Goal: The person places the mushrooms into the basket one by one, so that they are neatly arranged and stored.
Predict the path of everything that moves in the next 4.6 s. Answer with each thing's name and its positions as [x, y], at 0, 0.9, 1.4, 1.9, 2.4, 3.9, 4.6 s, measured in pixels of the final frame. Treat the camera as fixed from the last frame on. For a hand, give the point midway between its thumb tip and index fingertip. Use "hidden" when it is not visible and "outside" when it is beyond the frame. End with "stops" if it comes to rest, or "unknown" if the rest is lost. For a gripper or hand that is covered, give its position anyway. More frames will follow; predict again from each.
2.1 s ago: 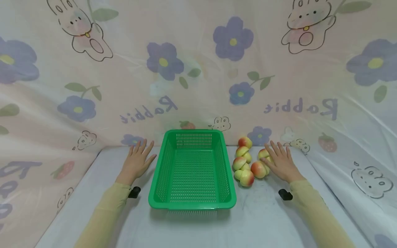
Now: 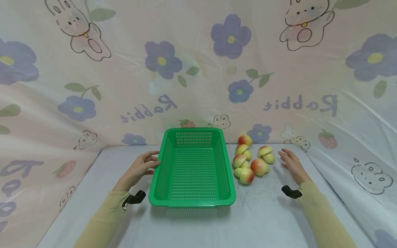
yellow toy mushroom with reddish cap: [267, 154] [267, 154] [267, 154] [271, 156] [276, 155] [239, 140] [212, 140]
right hand: [284, 150] [274, 148] [268, 150] [273, 151] [277, 151] [240, 136] [212, 138]

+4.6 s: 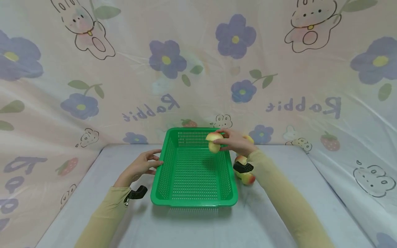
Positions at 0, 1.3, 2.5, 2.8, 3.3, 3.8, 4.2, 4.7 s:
yellow toy mushroom with reddish cap: [215, 141] [187, 158] [180, 162] stops
right hand: [215, 139] [187, 155] [184, 159] [186, 158] [193, 146] [208, 136] [229, 133] [260, 142]

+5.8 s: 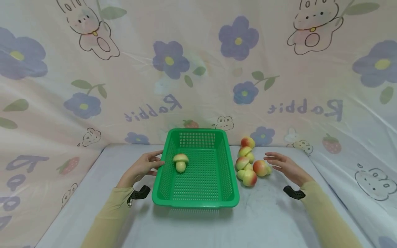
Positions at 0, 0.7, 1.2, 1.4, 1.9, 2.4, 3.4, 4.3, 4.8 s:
yellow toy mushroom with reddish cap: [262, 168] [262, 168] [262, 168] [262, 167] [262, 167] [266, 168] [269, 165] [258, 153] [249, 151]
right hand: [270, 158] [267, 160] [266, 163] [265, 164] [264, 165] [268, 166] [272, 162] [260, 150] [250, 147]

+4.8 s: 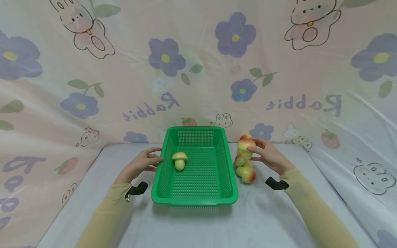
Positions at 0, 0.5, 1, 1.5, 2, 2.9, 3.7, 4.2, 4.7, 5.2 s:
yellow toy mushroom with reddish cap: [247, 148] [233, 146] [218, 144] [203, 145] [197, 151] [197, 157] [195, 160] stops
right hand: [249, 144] [233, 142] [219, 139] [204, 141] [198, 146] [197, 152] [196, 157] [199, 153] [203, 147] [209, 137]

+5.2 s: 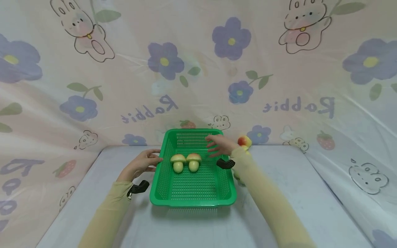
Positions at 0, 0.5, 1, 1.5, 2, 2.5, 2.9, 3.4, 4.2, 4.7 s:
yellow toy mushroom with reddish cap: [237, 176] [237, 176] [237, 176] [237, 176] [237, 176] [237, 176] [245, 169] [245, 171] [251, 173] [251, 173]
right hand: [207, 139] [224, 131] [244, 142] [258, 155] [256, 165] [252, 169] [250, 172] [249, 174] [253, 176] [255, 177]

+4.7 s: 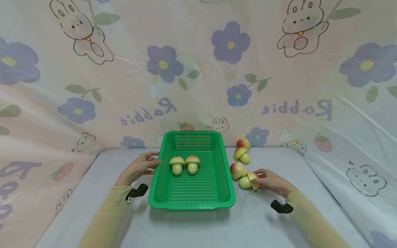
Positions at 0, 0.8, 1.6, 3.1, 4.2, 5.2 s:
yellow toy mushroom with reddish cap: [249, 181] [251, 181] [259, 175] [224, 159] [207, 160] [206, 162]
right hand: [254, 179] [256, 178] [263, 172] [227, 155] [208, 156] [206, 159]

